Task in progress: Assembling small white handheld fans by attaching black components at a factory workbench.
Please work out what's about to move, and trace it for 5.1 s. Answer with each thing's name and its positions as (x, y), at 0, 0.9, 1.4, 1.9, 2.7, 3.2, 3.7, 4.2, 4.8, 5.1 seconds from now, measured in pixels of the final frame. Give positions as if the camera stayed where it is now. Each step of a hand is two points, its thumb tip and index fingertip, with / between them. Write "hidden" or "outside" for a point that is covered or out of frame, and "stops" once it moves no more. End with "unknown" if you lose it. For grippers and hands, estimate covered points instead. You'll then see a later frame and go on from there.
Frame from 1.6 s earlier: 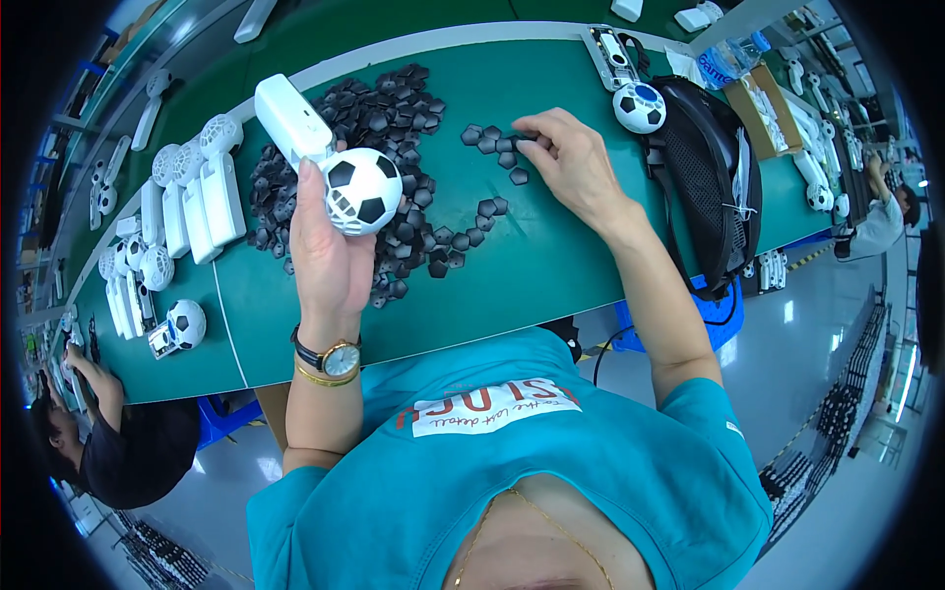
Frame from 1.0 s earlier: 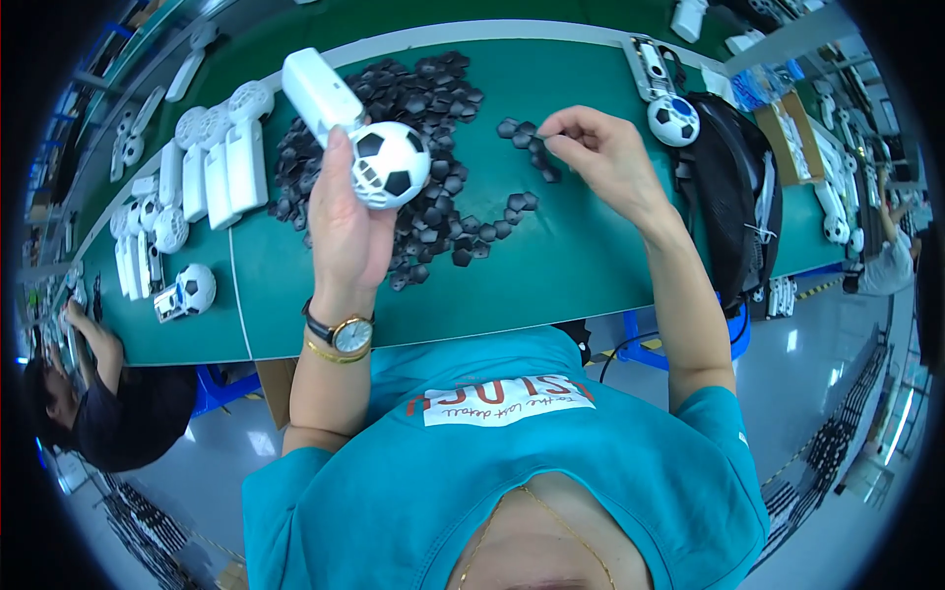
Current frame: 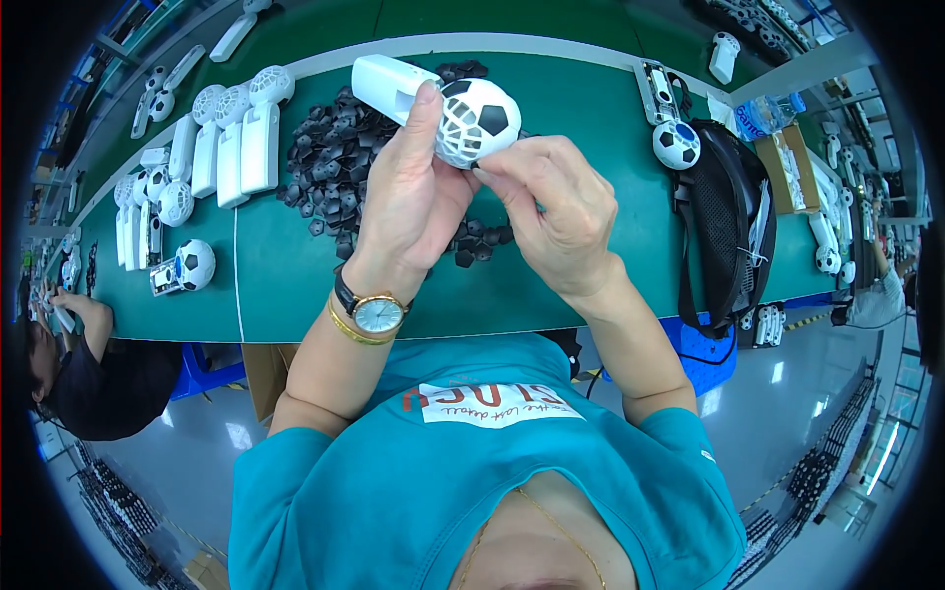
white handheld fan with soccer-ball head: (439, 106) (507, 76) (424, 175) (430, 192) (469, 181) (530, 70) outside stops
white handheld fan with soccer-ball head: (238, 29) (238, 29) (238, 29) (238, 29) (238, 29) (238, 29) (238, 29) outside (483, 87) (412, 119)
black pentagon piece: hidden (560, 188) (560, 188) (555, 184) (496, 147) hidden hidden hidden hidden hidden
left hand: (413, 87)/(468, 90) (458, 141)/(471, 99) (477, 181)/(447, 106) (449, 154)/(435, 127) (509, 186)/(452, 98) (562, 59)/outside outside outside (442, 109)/(452, 84) (421, 123)/(437, 105)
right hand: (487, 171)/(496, 158) (577, 75)/(576, 12) (560, 168)/(561, 147) (558, 184)/(568, 185) (503, 152)/(513, 129) (571, 58)/(575, 37) (556, 94)/(550, 93) (561, 86)/(563, 73) (501, 130)/(541, 60) (545, 163)/(550, 125)

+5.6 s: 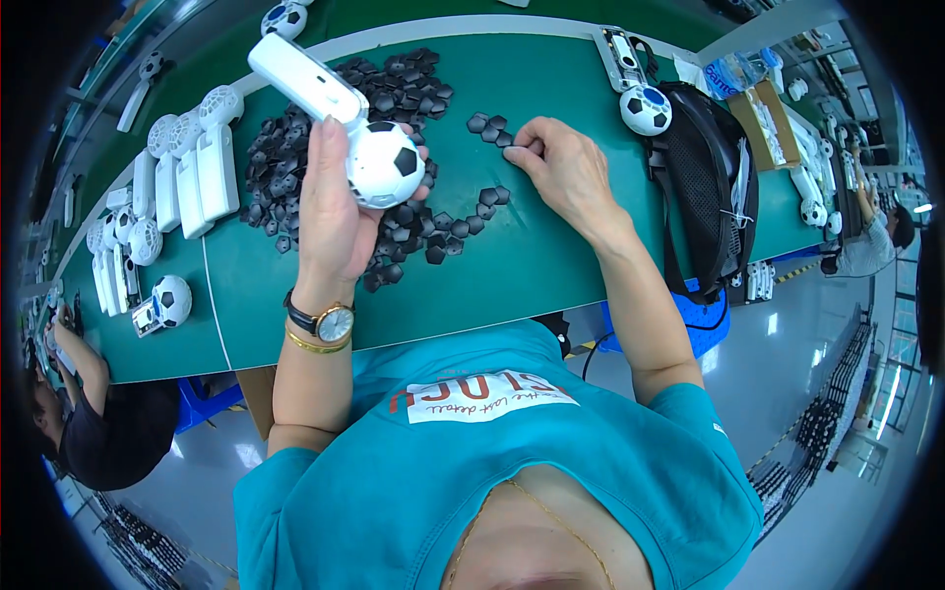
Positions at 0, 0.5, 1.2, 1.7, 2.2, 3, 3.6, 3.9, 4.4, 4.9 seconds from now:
white handheld fan with soccer-ball head: (344, 118) (358, 115) (323, 130) (342, 118) (344, 125) (354, 126) (349, 135) (316, 126) (312, 113) (347, 118)
black pentagon piece: (508, 152) (431, 162) hidden hidden hidden hidden hidden hidden hidden hidden
black pentagon piece: hidden hidden hidden (507, 139) (505, 223) (434, 191) hidden hidden hidden hidden
black pentagon piece: hidden hidden hidden hidden hidden hidden hidden (496, 118) (480, 123) (516, 215)
left hand: (341, 125)/(364, 104) (378, 133)/(361, 106) (368, 163)/(326, 120) (360, 134)/(347, 107) (371, 126)/(362, 101) (410, 131)/(317, 99) (409, 211)/(391, 139) (369, 165)/(350, 113) (334, 118)/(341, 80) (353, 113)/(369, 67)
right hand: (518, 150)/(528, 144) (430, 165)/(444, 167) (474, 157)/(478, 153) (515, 142)/(524, 137) (519, 220)/(534, 222) (444, 197)/(459, 184) (437, 202)/(444, 190) (496, 117)/(496, 107) (488, 134)/(494, 121) (525, 209)/(539, 214)

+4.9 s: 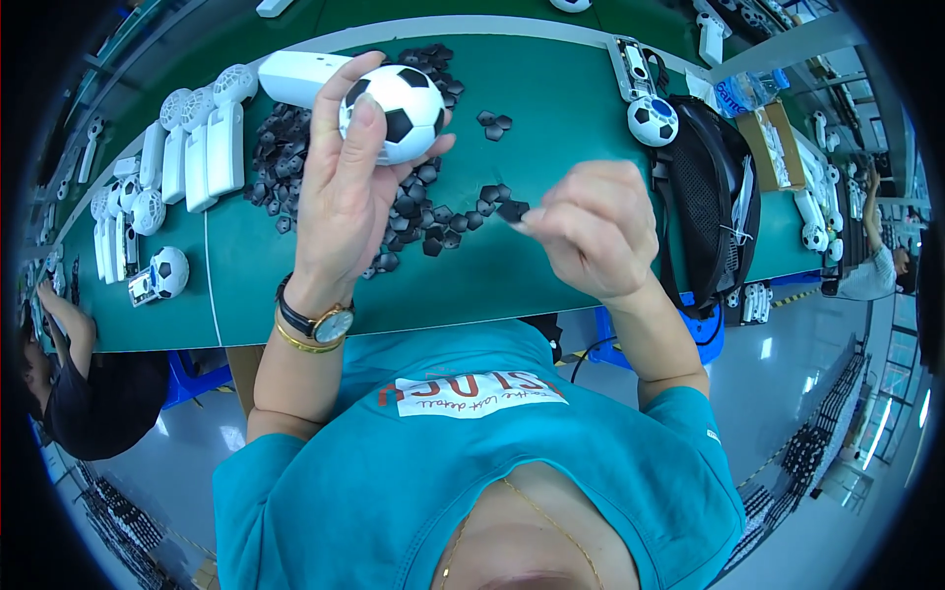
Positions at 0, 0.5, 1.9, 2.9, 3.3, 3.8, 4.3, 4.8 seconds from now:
white handheld fan with soccer-ball head: (354, 100) (393, 101) (374, 146) (418, 169) (399, 157) (378, 20) outside outside
white soccer-ball fan with blue patch and open handle: (641, 93) (641, 93) (641, 93) (641, 93) (641, 93) (641, 93) (634, 81) (579, 65)
black pentagon piece: (512, 211) (441, 147) hidden hidden hidden hidden hidden hidden
black pentagon piece: hidden hidden (491, 112) (433, 116) hidden hidden hidden hidden
left hand: (361, 99)/(381, 57) (374, 82)/(413, 52) (411, 127)/(370, 68) (436, 134)/(384, 81) (443, 115)/(396, 72) outside outside (516, 60)/(496, 20)
right hand: (522, 206)/(535, 210) (445, 154)/(462, 140) (496, 106)/(500, 95) (441, 105)/(439, 100) (436, 100)/(450, 96) (574, 95)/(583, 84) (619, 130)/(647, 92) (628, 95)/(606, 74)

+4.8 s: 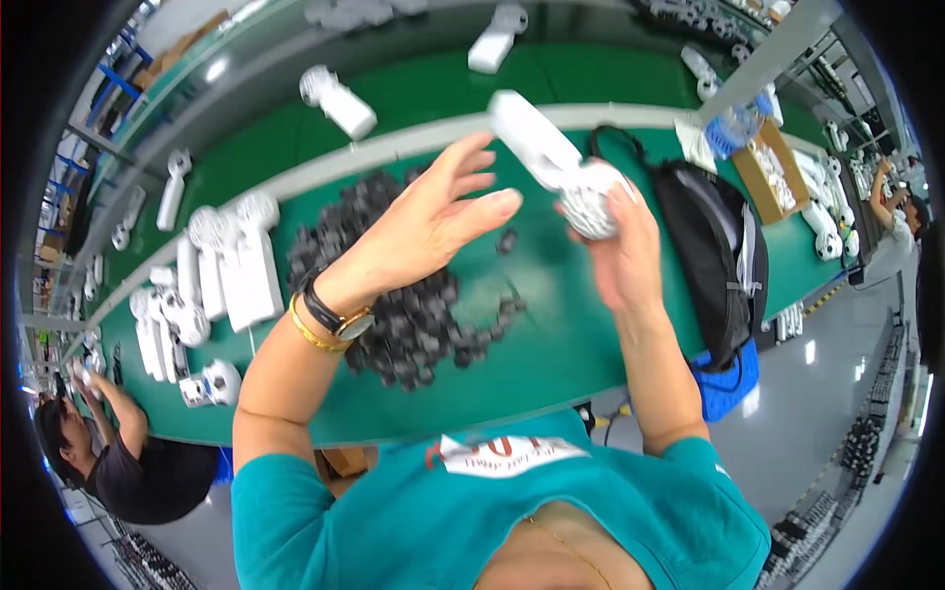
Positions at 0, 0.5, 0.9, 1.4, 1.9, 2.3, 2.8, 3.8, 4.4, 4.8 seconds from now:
white soccer-ball fan with blue patch and open handle: (565, 167) (419, 225) (382, 243) (389, 243) (400, 241) (386, 245) (406, 255) (360, 241) (378, 243) (369, 271)
black pentagon piece: (509, 236) (509, 236) (510, 233) (496, 246) (433, 313) (431, 309) (435, 319) hidden hidden hidden
black pentagon piece: (503, 246) (503, 246) (503, 246) (503, 246) hidden hidden hidden (493, 266) (429, 293) (423, 324)
left hand: (503, 191)/(481, 135) (393, 244)/(427, 207) (339, 263)/(394, 231) (371, 264)/(392, 223) (394, 269)/(404, 232) (390, 278)/(383, 236) (414, 284)/(405, 238) (367, 269)/(364, 224) (380, 262)/(378, 215) (391, 313)/(400, 264)
right hand: (614, 191)/(594, 166) (522, 210)/(506, 190) (520, 232)/(521, 220) (503, 240)/(507, 234) (441, 304)/(448, 290) (438, 300)/(453, 293) (444, 305)/(457, 295) (501, 263)/(499, 251) (433, 295)/(442, 282) (429, 319)/(442, 307)

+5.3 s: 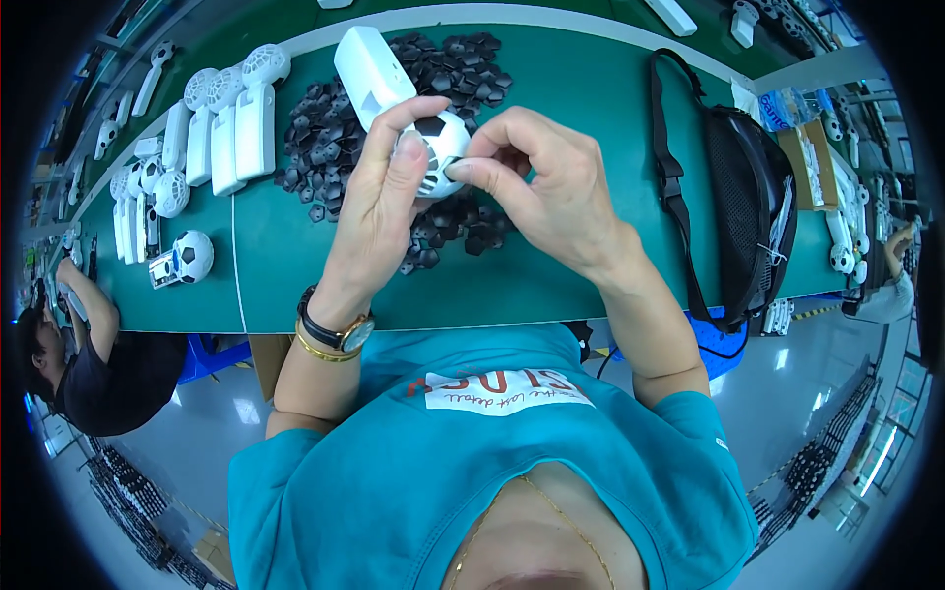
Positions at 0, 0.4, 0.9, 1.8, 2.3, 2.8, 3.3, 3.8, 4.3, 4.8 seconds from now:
white soccer-ball fan with blue patch and open handle: (403, 112) (418, 122) (416, 120) (346, 93) (410, 98) (465, 80) (463, 83) (521, 54) (445, 108) (442, 133)
black pentagon piece: hidden hidden hidden (544, 205) (534, 180) (478, 139) (471, 128) hidden hidden hidden
black pentagon piece: hidden hidden hidden hidden hidden hidden hidden (541, 183) (535, 164) (521, 127)
left hand: (407, 132)/(439, 106) (418, 134)/(455, 108) (421, 135)/(448, 98) (363, 116)/(350, 68) (366, 84)/(395, 47) (418, 62)/(448, 28) (430, 61)/(452, 30) (487, 106)/(496, 33) (495, 118)/outside (475, 109)/(411, 32)
right hand: (460, 167)/(480, 153) (464, 168)/(479, 152) (460, 167)/(487, 164) (547, 210)/(545, 190) (545, 198)/(539, 191) (490, 149)/(501, 133) (501, 94)/(530, 66) (555, 71)/outside (542, 149)/(542, 133) (517, 133)/(528, 128)

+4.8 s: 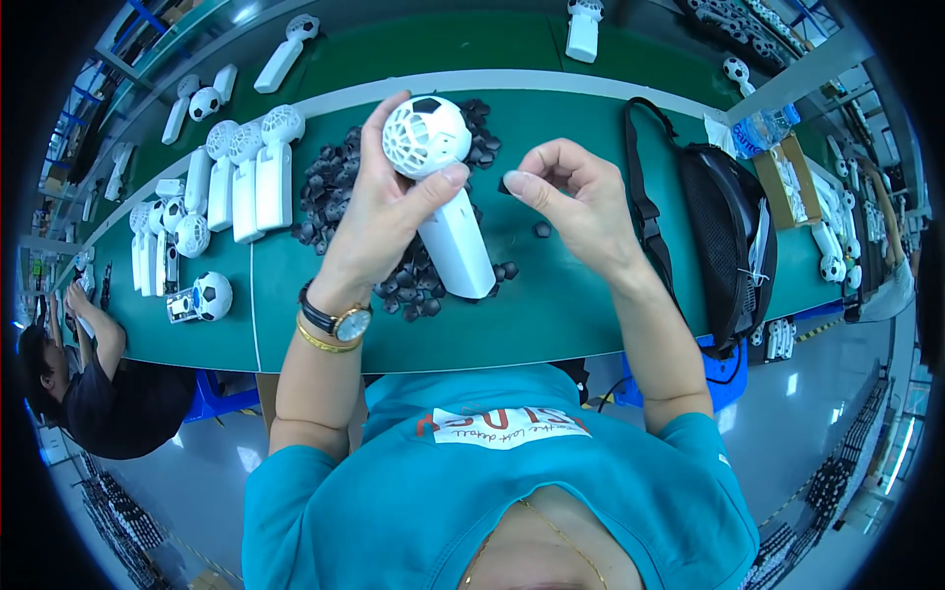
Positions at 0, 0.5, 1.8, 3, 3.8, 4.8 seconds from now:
white soccer-ball fan with blue patch and open handle: (440, 192) (466, 176) (515, 4) hidden hidden hidden
white handheld fan with round grille head: hidden hidden hidden (539, 99) (476, 156) (447, 152)
black pentagon piece: (506, 184) (475, 136) hidden hidden hidden hidden
black pentagon piece: (542, 230) (542, 230) (542, 230) (542, 230) hidden (485, 211)
left hand: (466, 171)/(412, 102) (489, 159)/(426, 93) (528, 15)/outside (507, 131)/(524, 49) (481, 195)/(491, 171) (453, 185)/(459, 154)
right hand: (504, 190)/(513, 184) (474, 135)/(491, 141) (629, 151)/(625, 153) (545, 69)/(543, 48) (545, 215)/(540, 184) (483, 206)/(493, 203)

